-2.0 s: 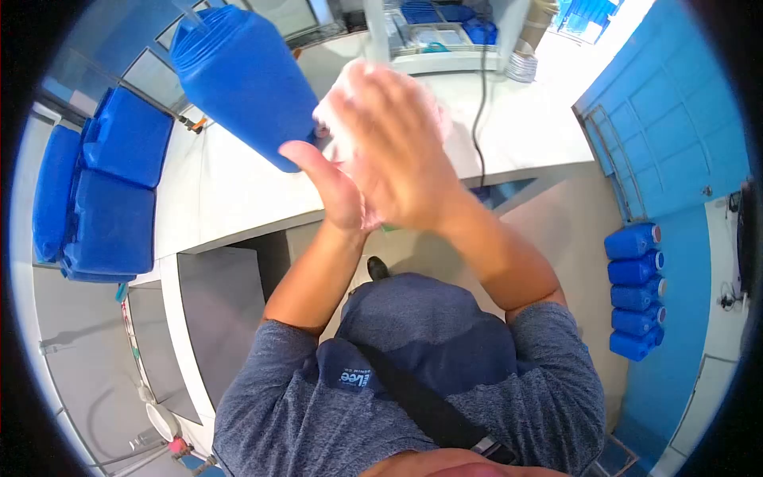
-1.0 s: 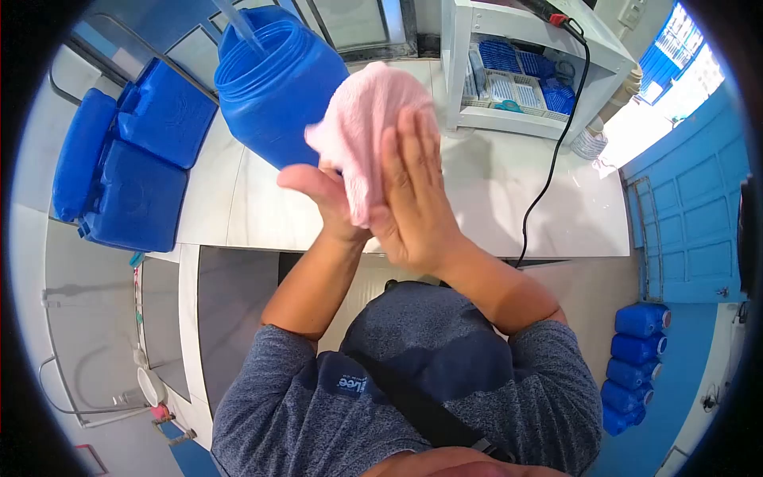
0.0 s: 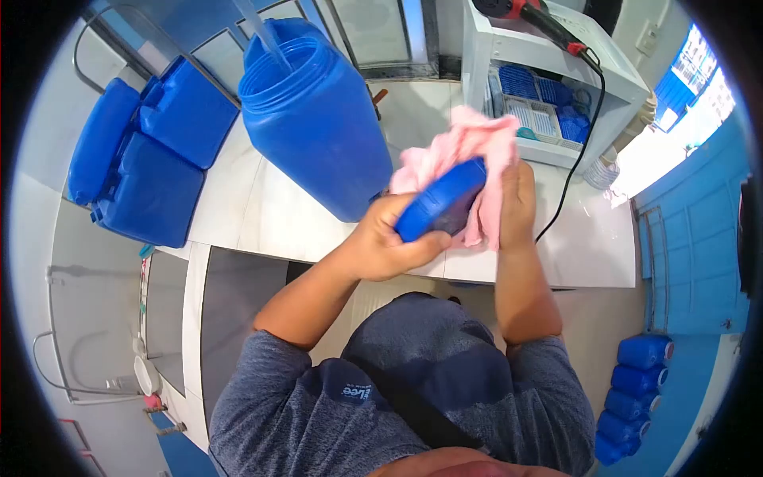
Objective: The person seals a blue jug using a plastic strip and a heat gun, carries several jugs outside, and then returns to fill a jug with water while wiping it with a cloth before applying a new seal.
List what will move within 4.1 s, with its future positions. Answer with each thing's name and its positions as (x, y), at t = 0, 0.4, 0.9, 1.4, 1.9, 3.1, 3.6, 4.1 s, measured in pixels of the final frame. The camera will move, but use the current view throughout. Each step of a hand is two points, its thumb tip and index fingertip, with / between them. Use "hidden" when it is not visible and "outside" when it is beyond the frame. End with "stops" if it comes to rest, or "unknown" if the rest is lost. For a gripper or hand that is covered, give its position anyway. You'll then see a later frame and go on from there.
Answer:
pink cloth: (471, 155) (437, 133) (460, 171) (564, 202) (539, 196) (335, 118) (415, 169) (306, 26)
round blue jug lid: (442, 200) (403, 165) (428, 155) (451, 221) hidden (463, 208) stops
left hand: (441, 244)/(446, 218) (426, 195)/(407, 135) (407, 164)/(424, 128) (450, 210)/(443, 203) (528, 171)/(515, 177) (215, 89)/(238, 67) (214, 91)/(240, 67) (218, 89)/(231, 69)
right hand: (499, 154)/(466, 160) (446, 147)/(445, 105) (472, 159)/(479, 117) (597, 180)/(564, 155) (576, 162)/(538, 154) (318, 115)/(311, 71) (372, 98)/(355, 100) (281, 31)/(279, 30)

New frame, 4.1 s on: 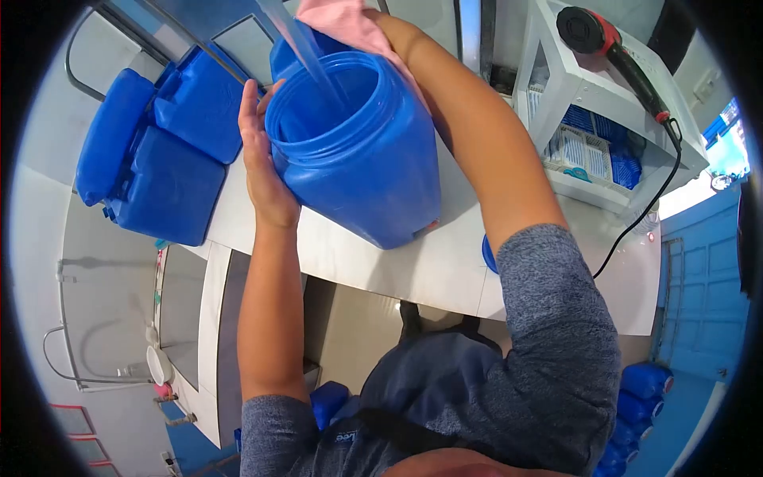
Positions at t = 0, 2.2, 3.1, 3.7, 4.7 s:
pink cloth: (352, 26) hidden (395, 213) (427, 161) (415, 76)

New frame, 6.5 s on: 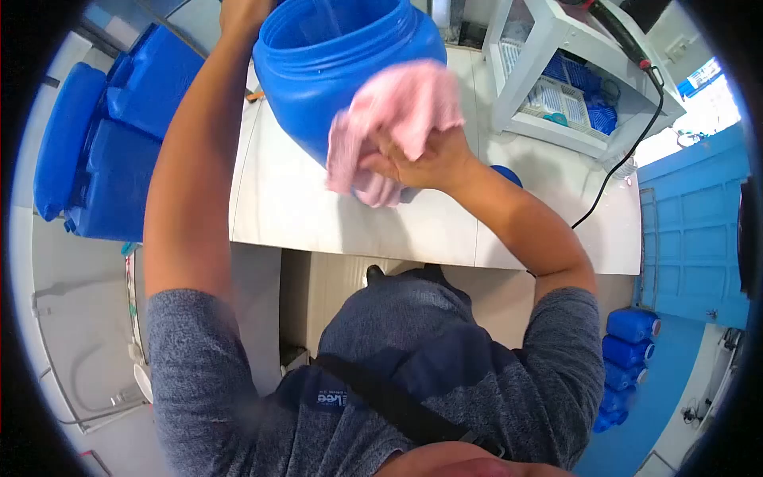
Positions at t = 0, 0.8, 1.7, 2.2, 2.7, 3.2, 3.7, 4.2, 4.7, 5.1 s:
pink cloth: (391, 119) (366, 89) (418, 105) (459, 136) outside (450, 81) (405, 120) (369, 202) (446, 86) (466, 84)
right hand: (366, 166)/(367, 115) (324, 159)/(304, 116) (437, 0)/outside (398, 75)/(390, 54) outside (401, 32)/(390, 9) (342, 117)/(331, 65) (351, 227)/(353, 201) (409, 43)/(410, 12) (384, 41)/(383, 11)

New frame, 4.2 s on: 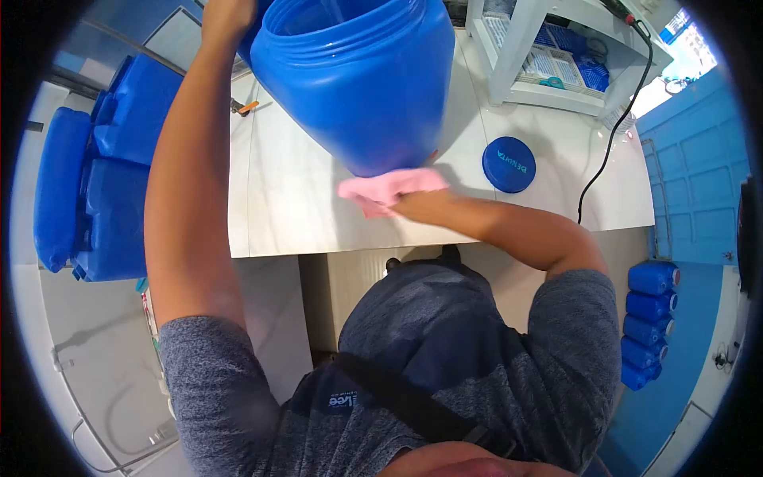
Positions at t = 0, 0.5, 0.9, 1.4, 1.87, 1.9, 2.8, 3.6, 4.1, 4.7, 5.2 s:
pink cloth: (387, 191) (450, 62) (470, 58) outside (468, 111) (446, 132) (282, 90) (245, 24) (229, 20) (241, 53) (252, 43)
left hand: outside outside outside outside outside outside (277, 67)/(277, 56) outside outside (273, 39)/(262, 8) (283, 22)/(293, 2)
right hand: (374, 220)/(371, 193) (409, 24)/outside (383, 25)/outside outside (392, 68)/(375, 8) (376, 93)/(355, 30) outside (467, 10)/outside (466, 9)/outside (469, 7)/outside (459, 9)/outside

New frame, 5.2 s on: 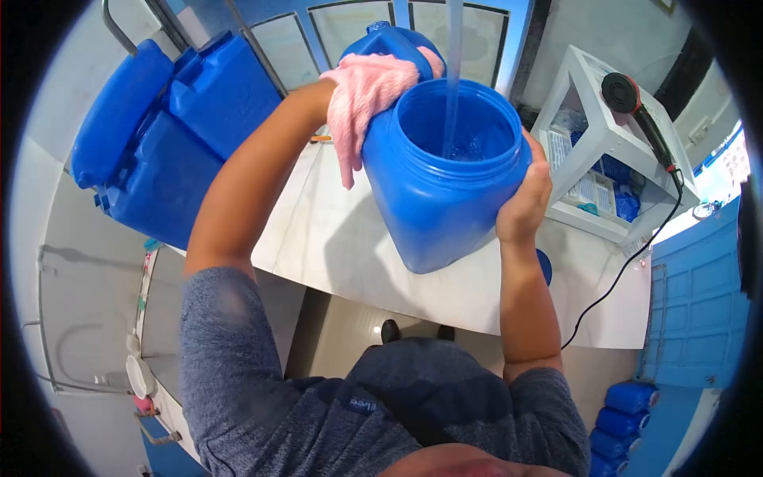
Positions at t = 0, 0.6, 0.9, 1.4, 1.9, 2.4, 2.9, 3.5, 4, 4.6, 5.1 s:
pink cloth: (364, 98) (399, 257) (353, 190) (421, 309) (528, 287) (508, 182) (503, 164) (512, 184) (508, 179) (449, 259) (468, 252)
left hand: (398, 94)/(409, 75) (411, 197)/(376, 175) (380, 122)/(366, 118) (439, 265)/(432, 250) (529, 296)/(542, 273) (428, 233)/(366, 151) (415, 227)/(358, 156) (418, 233)/(358, 158) (435, 238)/(365, 152) (341, 215)/(361, 164) (354, 213)/(368, 168)
right hand: (544, 159)/(512, 124) (539, 160)/(512, 127) (539, 179)/(514, 135) (493, 121)/(465, 117) (563, 259)/(538, 243) (496, 99)/(468, 102) (492, 145)/(477, 122) (485, 129)/(462, 120) (512, 119)/(481, 107) (434, 258)/(447, 234) (459, 261)/(477, 233)

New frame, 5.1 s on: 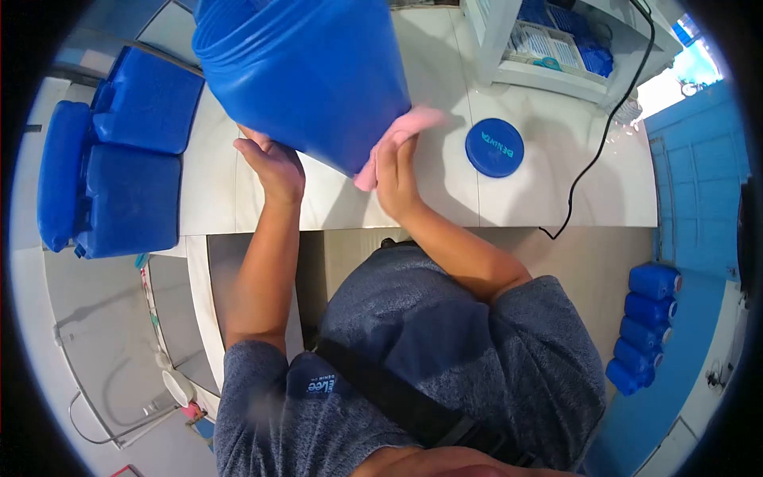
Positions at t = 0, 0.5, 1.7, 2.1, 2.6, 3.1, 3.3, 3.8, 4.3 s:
pink cloth: (393, 137) (416, 71) (206, 82) (292, 158) (216, 65) (207, 10) (222, 62) (298, 167) (190, 43)
left hand: (226, 142)/(243, 94) (225, 145)/(246, 94) (204, 28)/(223, 28) (303, 125)/(285, 103) (215, 37)/(211, 27) outside (219, 24)/(237, 15) (259, 114)/(272, 102) (214, 0)/(217, 7)
right hand: (381, 149)/(402, 115) outside outside (366, 21)/(374, 12) outside (356, 73)/(409, 6) (352, 78)/(405, 4) (349, 79)/(404, 2) (352, 79)/(397, 6)

